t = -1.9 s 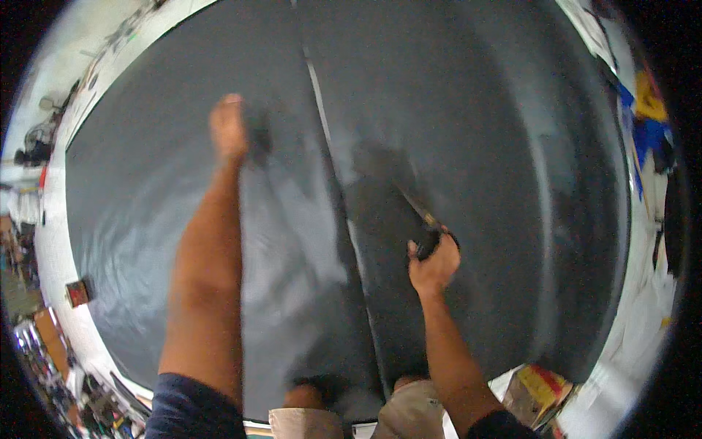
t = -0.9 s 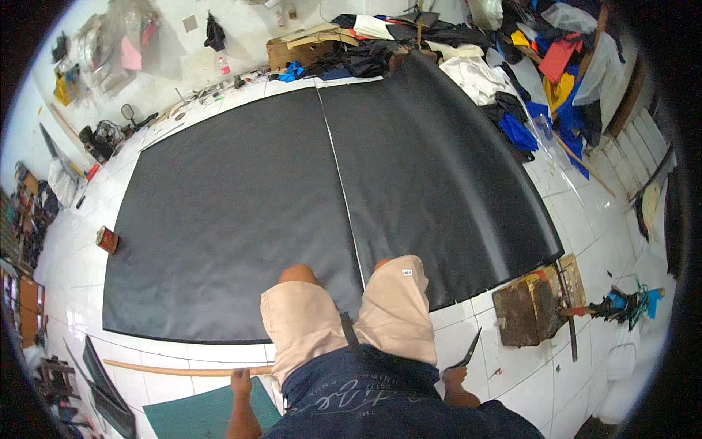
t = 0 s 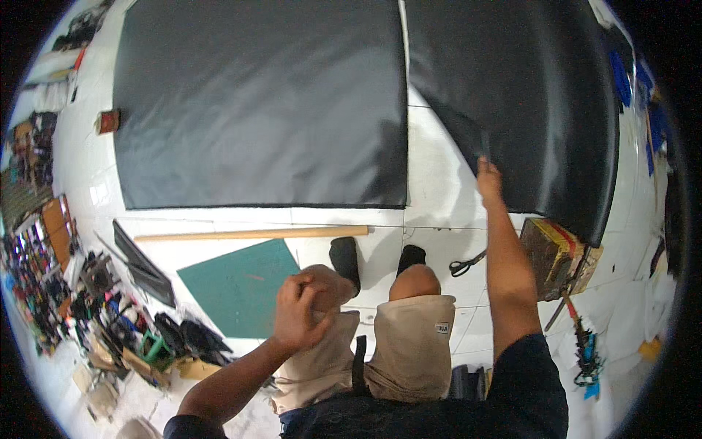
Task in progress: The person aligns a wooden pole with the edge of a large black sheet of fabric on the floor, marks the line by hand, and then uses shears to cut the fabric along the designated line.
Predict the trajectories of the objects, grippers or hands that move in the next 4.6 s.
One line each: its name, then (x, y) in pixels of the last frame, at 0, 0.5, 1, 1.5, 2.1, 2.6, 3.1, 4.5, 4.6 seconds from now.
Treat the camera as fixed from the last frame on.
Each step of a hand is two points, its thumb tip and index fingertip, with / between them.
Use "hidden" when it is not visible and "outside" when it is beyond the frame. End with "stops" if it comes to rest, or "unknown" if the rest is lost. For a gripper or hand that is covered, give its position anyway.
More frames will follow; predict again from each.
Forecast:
black fabric sheet on a roll: (510, 99) (544, 13) outside outside outside outside outside (73, 85) (80, 79)
left hand: (330, 313)/(319, 287) (467, 260)/(442, 225) (642, 184)/(637, 102) (224, 178)/(240, 173) (121, 268)/(132, 271) (103, 251)/(112, 255) (48, 194)/(51, 193) (65, 116)/(69, 113) (64, 113)/(68, 110)
right hand: (484, 159)/(483, 165) (612, 197)/(597, 188) unknown

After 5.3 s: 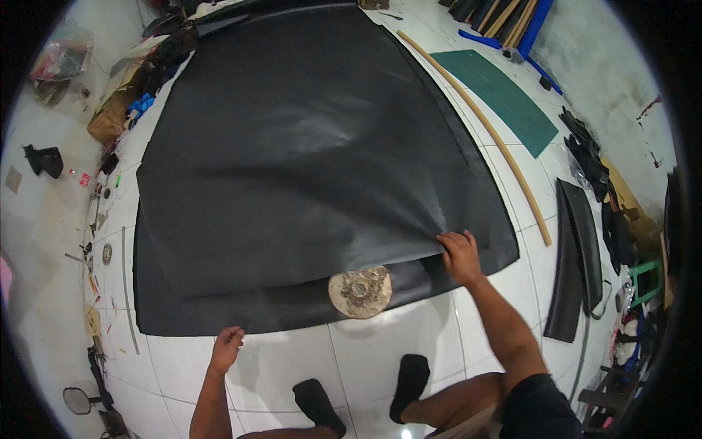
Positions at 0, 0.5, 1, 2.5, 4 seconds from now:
black fabric sheet on a roll: (307, 143) (288, 148) (268, 155) (299, 160) (356, 188)
round red tin weight with a handle: (360, 292) (360, 292) (360, 292) (352, 284) (369, 360)
left hand: (237, 333)/(237, 331) (212, 290)/(217, 293) (173, 284)/(151, 287) (245, 286)/(259, 291) (244, 311)/(244, 320)
right hand: (446, 253)/(439, 237) (461, 245)/(459, 236) (467, 248)/(466, 241) (353, 296)/(361, 277) (379, 325)/(387, 319)

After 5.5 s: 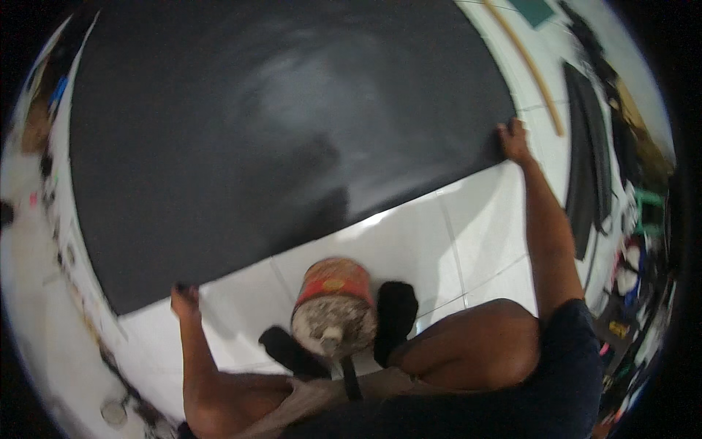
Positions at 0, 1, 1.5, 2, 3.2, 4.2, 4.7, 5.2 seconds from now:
black fabric sheet on a roll: (280, 99) (206, 143) (156, 152) (168, 118) (201, 43) stops
round red tin weight with a handle: (335, 307) (335, 307) (335, 307) (335, 307) (331, 285) (303, 209) (294, 190) (294, 190)
left hand: (173, 284)/(180, 281) (185, 281)/(190, 289) (176, 284)/(181, 290) (207, 273)/(189, 265) (226, 276)/(207, 247) (233, 302)/(214, 266) (352, 395)/(323, 343) (314, 188)/(299, 199)
right hand: (492, 123)/(509, 116) (369, 214)/(361, 203) (382, 208)/(372, 200) (384, 209)/(375, 199) (334, 300)/(341, 279) (290, 231)/(300, 207) outside/(468, 424) (623, 256)/(613, 264)

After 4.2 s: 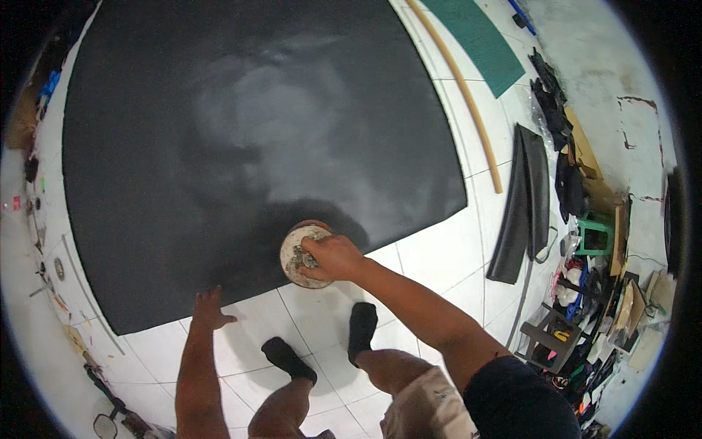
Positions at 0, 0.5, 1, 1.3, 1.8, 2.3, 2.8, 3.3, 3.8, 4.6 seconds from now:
black fabric sheet on a roll: (252, 121) (252, 121) (252, 121) (252, 121) (252, 121) (252, 121) (252, 121) (252, 121) (252, 121) outside
round red tin weight with a handle: (309, 255) (306, 240) stops
left hand: (235, 318)/(216, 288) (361, 367)/(336, 342) (368, 277)/(349, 272) (425, 232)/(407, 234) outside outside unknown
right hand: (300, 270)/(306, 253) (428, 409)/(424, 393) (538, 289)/(531, 294) (569, 210)/(563, 217) (585, 141)/(584, 148) outside outside unknown

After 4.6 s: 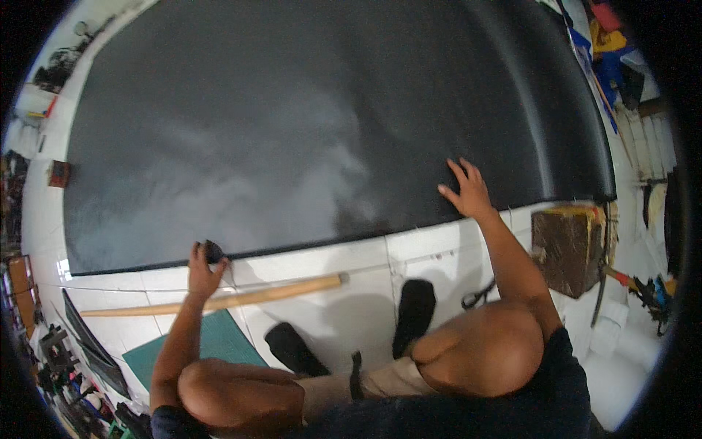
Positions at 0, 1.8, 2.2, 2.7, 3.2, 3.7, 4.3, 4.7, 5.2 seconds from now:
black fabric sheet on a roll: (318, 121) (247, 103) (247, 103) (247, 103) (247, 103) (247, 103) (329, 116) (335, 120) (223, 108)
long wooden pole: (214, 303) (219, 79) (384, 38) (256, 63) (166, 193) (192, 286) (194, 288) (176, 284) (176, 284)
left hand: (225, 261)/(203, 242) (207, 251)/(181, 247) (197, 259)/(173, 260) (192, 260)/(175, 259) (194, 277)/(198, 278) (218, 276)/(232, 275) (187, 274)/(165, 270) (233, 260)/(218, 236) (241, 260)/(221, 238)
right hand: (442, 187)/(452, 161) (348, 130)/(343, 107) (443, 139)/(449, 120) (352, 141)/(352, 112) (293, 227)/(273, 204) (291, 282)/(268, 263) (422, 176)/(436, 150) (415, 179)/(431, 151) (368, 214)/(367, 180)

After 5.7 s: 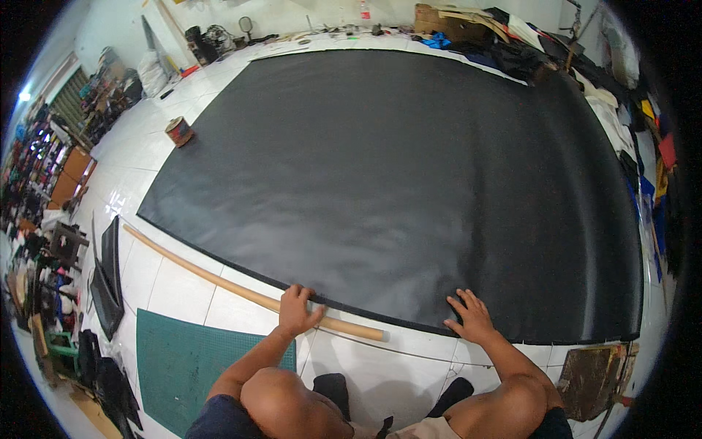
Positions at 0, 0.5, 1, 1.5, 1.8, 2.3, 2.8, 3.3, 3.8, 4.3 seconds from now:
black shears: hidden hidden hidden (518, 403) (514, 412) (492, 393) (455, 372) (448, 360) (444, 355) (453, 334)
black fabric sheet on a roll: (395, 187) (395, 187) (395, 187) (454, 238) (470, 246) (461, 249) (462, 245) (464, 242) (467, 241) (465, 235)
left hand: (327, 312)/(315, 293) (314, 330)/(313, 315) (312, 318)/(321, 306) (440, 340)/(446, 329) (444, 339)/(447, 333) stops
right hand: (447, 325)/(450, 299) (447, 325)/(451, 299) (509, 303)/(517, 294) (490, 410)/(499, 413) (484, 421)/(492, 426) (478, 412)/(472, 411) (446, 388)/(440, 395) (439, 376)/(434, 388) (432, 375)/(432, 387) (442, 351)/(440, 364)

